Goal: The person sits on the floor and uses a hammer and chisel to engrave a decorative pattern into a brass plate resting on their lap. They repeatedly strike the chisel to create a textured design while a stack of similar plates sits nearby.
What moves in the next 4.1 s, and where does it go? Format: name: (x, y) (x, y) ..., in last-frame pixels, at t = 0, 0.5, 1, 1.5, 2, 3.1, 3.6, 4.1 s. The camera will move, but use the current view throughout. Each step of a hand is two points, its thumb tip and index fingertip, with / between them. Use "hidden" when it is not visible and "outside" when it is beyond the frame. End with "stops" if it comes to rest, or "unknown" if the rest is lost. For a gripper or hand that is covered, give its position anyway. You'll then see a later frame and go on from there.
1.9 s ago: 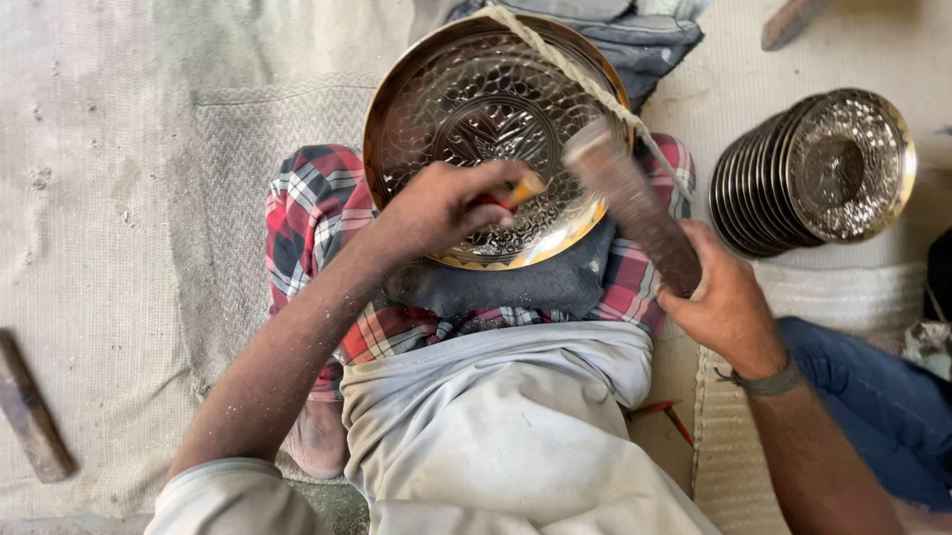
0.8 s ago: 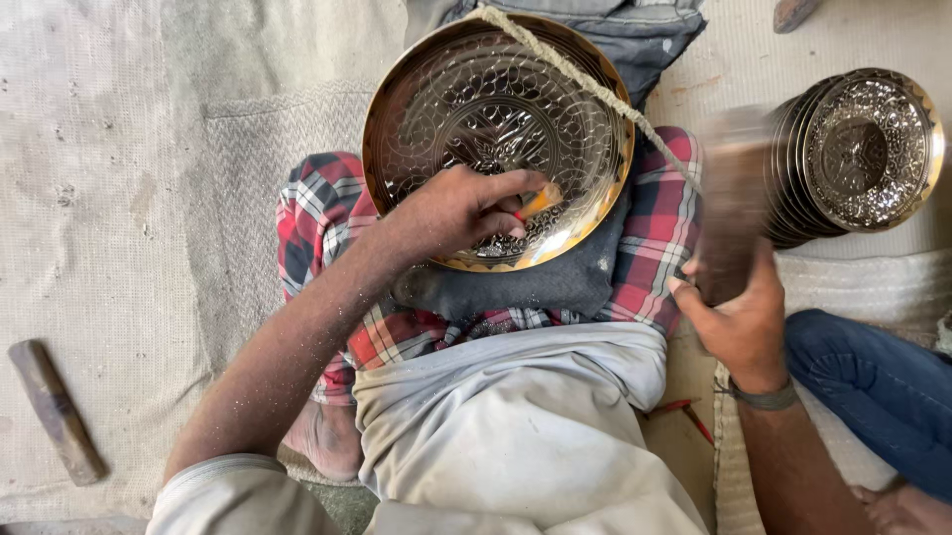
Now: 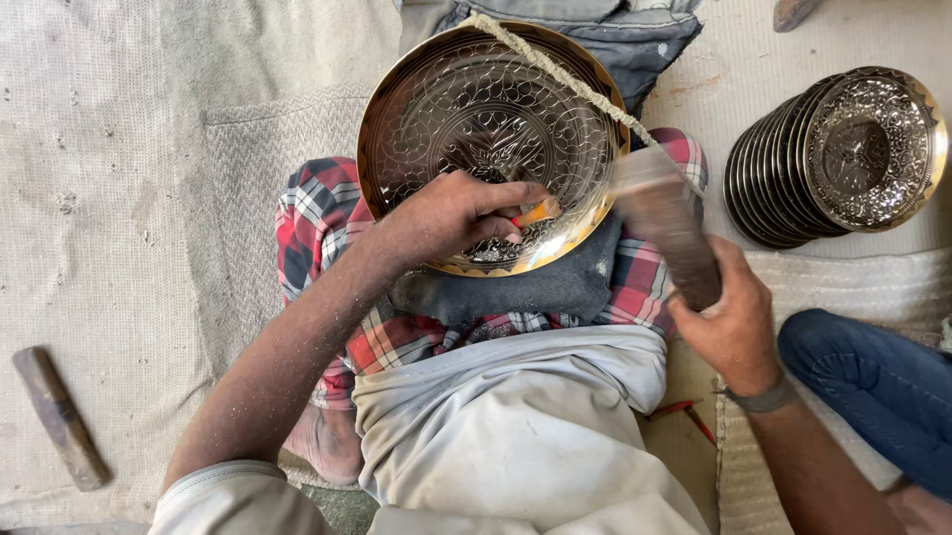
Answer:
wooden mallet stick: (672, 238) (642, 260) (669, 263) (691, 280) (732, 246) (673, 259) (620, 270) (614, 216)
orange-handled chisel: (531, 215) (531, 219) (524, 230) (534, 242) (528, 229) (527, 233) (523, 235) (416, 206)
left hand: (518, 236)/(549, 191) (516, 238)/(550, 199) (512, 253)/(546, 210) (513, 256)/(556, 224) (517, 252)/(550, 208) (511, 250)/(548, 217) (509, 252)/(545, 221) (443, 216)/(405, 192)
right hand: (673, 292)/(701, 237) (671, 304)/(687, 251) (658, 318)/(692, 265) (662, 312)/(691, 274) (654, 303)/(680, 278) (656, 307)/(685, 258) (640, 318)/(656, 271) (638, 264)/(644, 195)

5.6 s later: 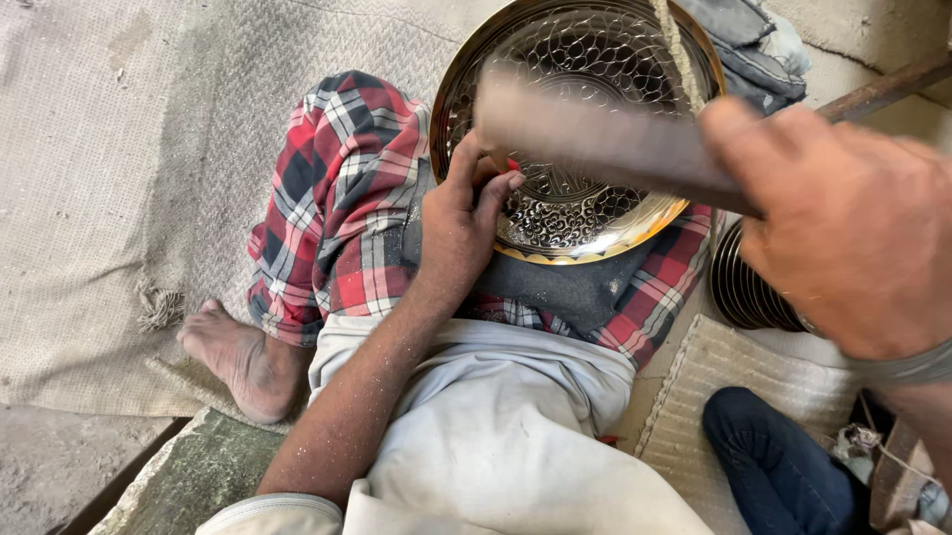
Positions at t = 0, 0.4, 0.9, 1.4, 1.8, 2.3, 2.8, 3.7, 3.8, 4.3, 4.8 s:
wooden mallet stick: (662, 153) (662, 155) (684, 125) (672, 176) (675, 177) (682, 181) (684, 182) (702, 236) (768, 226) (712, 237) (681, 247)
orange-handled chisel: (501, 162) (505, 167) (515, 168) (519, 176) (520, 177) (523, 175) (527, 168) (575, 186) stops
left hand: (512, 181)/(490, 134) (515, 182)/(491, 131) (522, 195)/(511, 146) (523, 189)/(519, 141) (523, 190)/(518, 137) (520, 190)/(523, 139) (533, 191)/(524, 141) (561, 218)/(588, 167) (560, 217)/(589, 162) (555, 219)/(588, 165) (558, 221)/(587, 170)
right hand: (747, 190)/(713, 113) (768, 198)/(717, 113) (740, 197)/(741, 108) (772, 204)/(734, 138) (750, 223)/(729, 146) (776, 216)/(747, 148) (748, 250)/(747, 162) (730, 292)/(737, 230) (724, 293)/(818, 226) (709, 298)/(757, 233) (719, 317)/(726, 246)

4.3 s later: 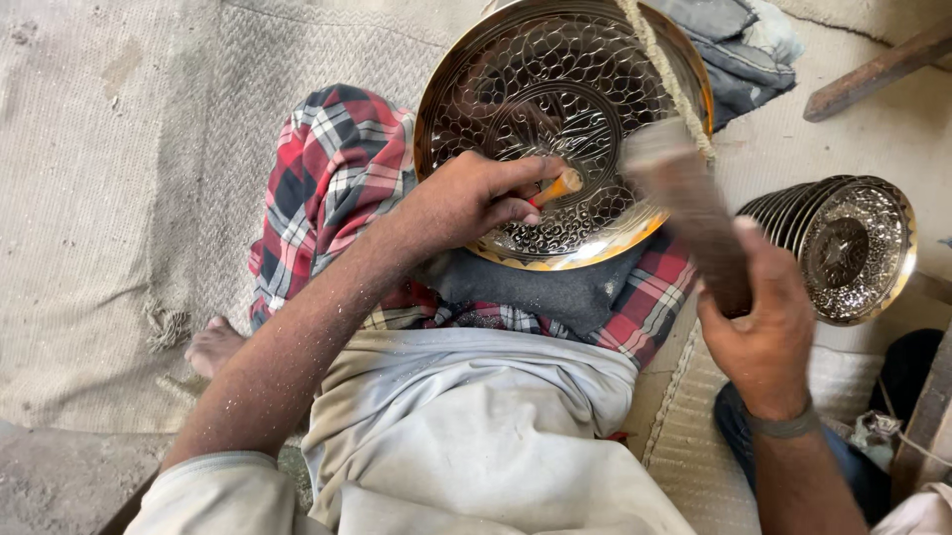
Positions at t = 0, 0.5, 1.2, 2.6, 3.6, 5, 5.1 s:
wooden mallet stick: (699, 230) (670, 241) (722, 184) (702, 195) (682, 187) (671, 224) (684, 194)
orange-handled chisel: (553, 190) (554, 192) (519, 23) (521, 197) (520, 182) (548, 188) (549, 182)
left hand: (536, 218)/(566, 163) (539, 221)/(566, 168) (525, 87)/(521, 22) (533, 216)/(513, 165) (529, 213)/(519, 161) (548, 213)/(550, 162) (547, 213)/(549, 161)
right hand: (700, 293)/(744, 226) (711, 311)/(714, 239) (643, 255)/(725, 204) (732, 198)/(717, 146) (709, 238)/(718, 162) (700, 270)/(713, 194) (699, 267)/(728, 187)

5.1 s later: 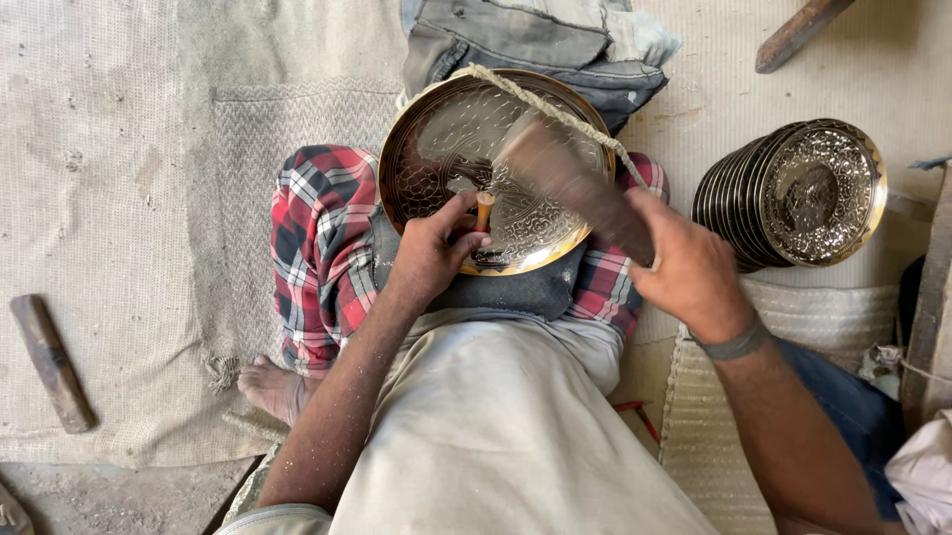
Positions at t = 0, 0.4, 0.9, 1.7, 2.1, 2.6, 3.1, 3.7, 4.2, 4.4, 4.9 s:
wooden mallet stick: (598, 201) (599, 232) (602, 238) (597, 228) (599, 220) (597, 240) (656, 196) (596, 217) (593, 214) (601, 209) (590, 238)
right hand: (627, 260)/(632, 187) (632, 257)/(622, 200) (638, 275)/(626, 211) (624, 262)/(622, 212) (617, 275)/(628, 210) (626, 274)/(622, 219) (627, 253)/(649, 203) (615, 276)/(626, 210) (623, 267)/(624, 200) (620, 265)/(628, 200) (625, 281)/(621, 216)

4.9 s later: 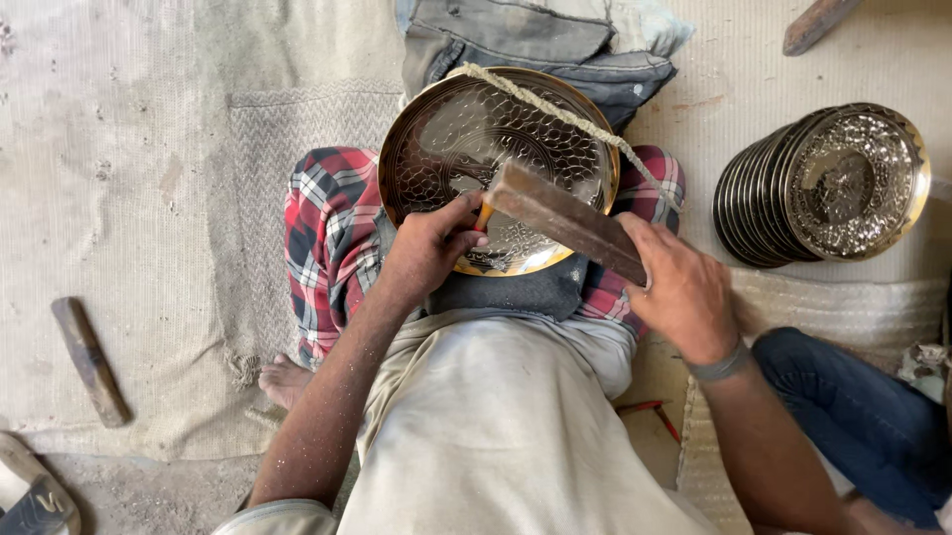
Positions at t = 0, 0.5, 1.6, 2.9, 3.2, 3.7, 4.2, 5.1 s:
wooden mallet stick: (592, 238) (604, 244) (644, 190) (676, 308) (639, 306) (674, 311) (626, 302) (647, 326)
orange-handled chisel: (483, 217) (485, 216) (484, 215) (543, 255) (542, 257) (541, 259) (540, 262) (533, 277)
left hand: (483, 239)/(482, 195) (481, 240)/(483, 196) (483, 242)/(483, 198) (526, 274)/(559, 240) (526, 275)/(563, 242) (523, 276)/(559, 245) (521, 276)/(559, 251) (512, 288)/(555, 270)
right hand: (630, 281)/(624, 215) (641, 289)/(636, 225) (626, 240)/(647, 197) (625, 335)/(657, 310) (634, 349)/(666, 307) (642, 345)/(675, 310) (630, 353)/(660, 311) (630, 351)/(664, 321)

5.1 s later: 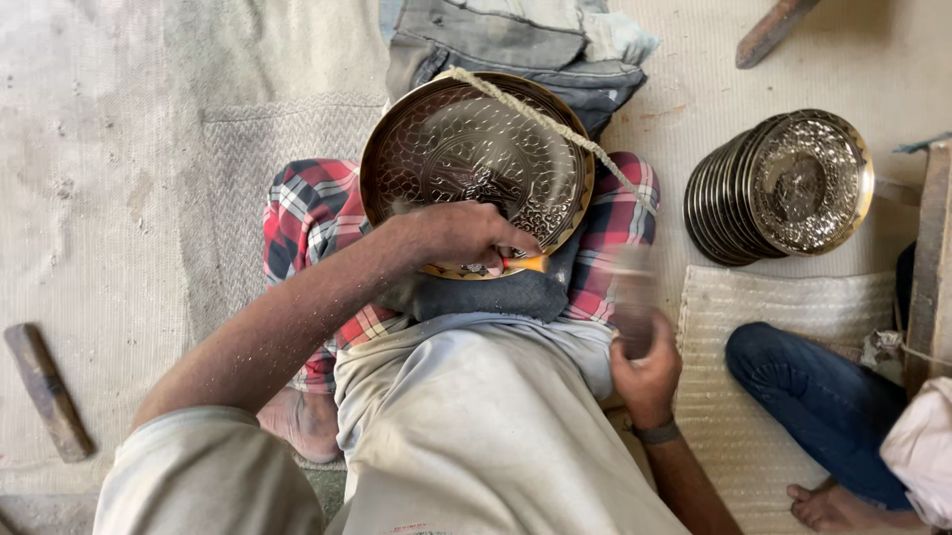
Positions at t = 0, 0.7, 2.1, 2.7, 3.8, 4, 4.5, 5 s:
wooden mallet stick: (634, 309) (665, 215) (612, 228) (682, 226) (594, 250) (606, 254) (610, 264) (640, 265)
orange-handled chisel: (522, 263) (498, 209) (500, 214) (503, 228) (493, 229) stops
left hand: (502, 274)/(543, 255) (493, 238)/(498, 187) (490, 239)/(506, 195) (491, 249)/(519, 206) (483, 250)/(508, 211) (486, 251)/(512, 213) stops
right hand: (619, 335)/(649, 303) (625, 264)/(650, 216) (629, 279)/(639, 225) (619, 277)/(654, 240) (617, 304)/(618, 253) (619, 307)/(634, 252) (614, 315)/(632, 269) (615, 307)/(663, 254)

